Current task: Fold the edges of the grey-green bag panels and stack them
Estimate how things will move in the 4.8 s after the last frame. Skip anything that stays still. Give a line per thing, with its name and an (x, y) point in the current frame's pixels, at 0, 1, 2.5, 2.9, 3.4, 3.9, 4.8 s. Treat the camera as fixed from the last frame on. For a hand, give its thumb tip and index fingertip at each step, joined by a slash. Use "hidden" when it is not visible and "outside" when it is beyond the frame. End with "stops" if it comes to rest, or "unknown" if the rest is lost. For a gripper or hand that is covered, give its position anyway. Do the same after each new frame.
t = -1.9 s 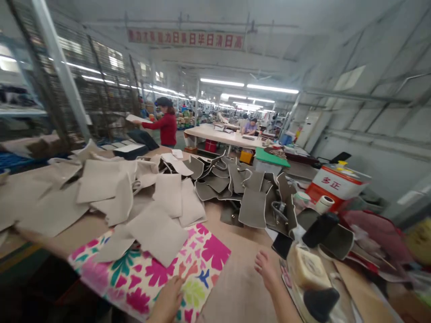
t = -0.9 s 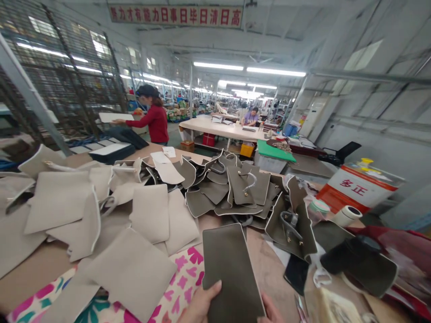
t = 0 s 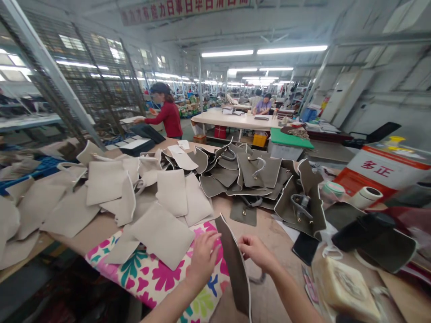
grey-green bag panel with handle: (234, 267) (236, 319) (242, 312) (240, 308) (240, 303) stops
left hand: (217, 245)/(219, 235) (226, 286)/(223, 289) (228, 278)/(235, 270) (216, 276)/(220, 273) (219, 280)/(223, 279) (231, 278)/(229, 280) (245, 283)/(244, 285)
right hand: (238, 248)/(241, 250) (229, 285)/(224, 286) (250, 293)/(245, 292) (252, 285)/(248, 286) (246, 281)/(245, 286) (251, 283)/(250, 283) (261, 290)/(254, 284)

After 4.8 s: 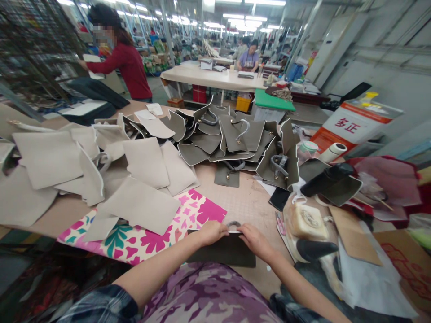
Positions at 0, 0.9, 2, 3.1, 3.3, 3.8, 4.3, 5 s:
grey-green bag panel with handle: (224, 249) (225, 249) (222, 233) (219, 238) (219, 222) (164, 196) (165, 191) (150, 194)
grey-green bag panel with handle: hidden hidden hidden hidden (229, 157) (229, 157) (227, 162) (226, 217)
left hand: (229, 234)/(228, 235) (236, 232)/(237, 231) (213, 213)/(209, 215) (216, 216)/(219, 213) (203, 212)/(190, 197) (153, 193)/(150, 190) (157, 198)/(152, 183) (215, 211)/(218, 207)
right hand: (242, 236)/(236, 233) (244, 233)/(241, 229) (236, 225)/(237, 231) (228, 235)/(229, 238) (230, 225)/(230, 228) (218, 178)/(217, 182) (229, 160)/(230, 161) (240, 206)/(236, 209)

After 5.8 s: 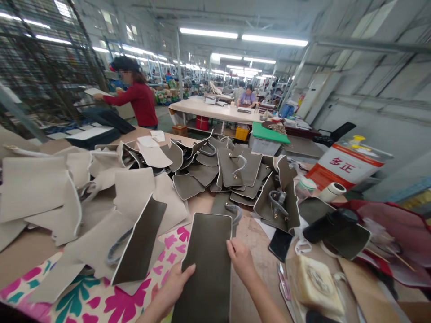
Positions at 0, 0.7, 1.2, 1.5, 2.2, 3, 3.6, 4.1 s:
grey-green bag panel with handle: (206, 269) (167, 262) (147, 258) stops
grey-green bag panel with handle: (264, 197) (272, 192) (240, 231) (214, 270) (220, 287) (215, 280) (213, 286) (215, 286)
right hand: (229, 242)/(227, 250) (263, 204)/(262, 202) (242, 269)/(234, 251) (234, 278)/(229, 264) (236, 251)/(237, 255) (224, 255)/(225, 258) (220, 259)/(220, 264) (221, 258)/(223, 263)

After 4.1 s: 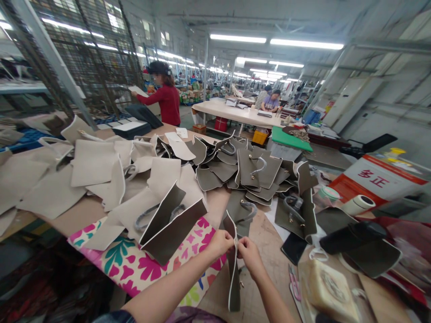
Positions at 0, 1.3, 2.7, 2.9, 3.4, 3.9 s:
grey-green bag panel with handle: (233, 262) (237, 254) (238, 266) (238, 268) (230, 268) (231, 276)
left hand: (237, 240)/(234, 244) (226, 243)/(226, 244) (228, 246)/(231, 247) (231, 246)/(232, 248) (227, 244)/(227, 249) (239, 248)/(241, 252)
right hand: (238, 243)/(238, 248) (251, 251)/(248, 245) (249, 243)/(251, 245) (249, 244)/(250, 246) (255, 249)/(253, 246) (252, 248)/(253, 249)

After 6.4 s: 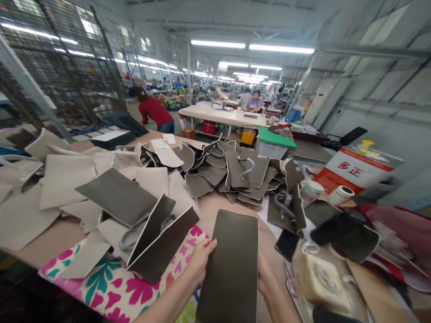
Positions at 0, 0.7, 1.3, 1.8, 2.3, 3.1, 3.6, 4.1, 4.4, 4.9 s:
grey-green bag panel with handle: (230, 266) (225, 268) (231, 262) hidden hidden (126, 194) stops
grey-green bag panel with handle: (298, 206) (298, 206) (298, 206) (295, 185) (305, 199) (226, 250) (202, 240) (205, 238) (206, 237) (182, 266)
grey-green bag panel with handle: (280, 214) (280, 214) (280, 214) (280, 214) (280, 214) (280, 214) (280, 214) (280, 209) (287, 196) (248, 230)
left hand: (219, 241)/(220, 242) (213, 243)/(214, 239) (221, 250)/(220, 240) unknown

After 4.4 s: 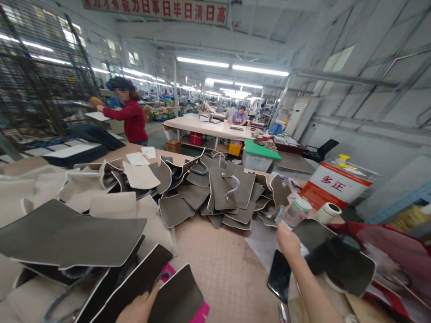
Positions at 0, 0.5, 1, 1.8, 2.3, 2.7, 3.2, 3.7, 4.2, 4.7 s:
grey-green bag panel with handle: (176, 298) outside stops
grey-green bag panel with handle: (277, 221) (232, 287) outside outside outside outside outside outside outside outside
left hand: (139, 304)/(158, 282) (210, 305)/(213, 282) outside/(197, 318) outside/(205, 304) outside outside outside outside outside (230, 318)/(239, 287)
right hand: (282, 231)/(279, 231) (273, 319)/(268, 301) (248, 311)/(243, 311) (233, 319)/outside outside outside outside unknown

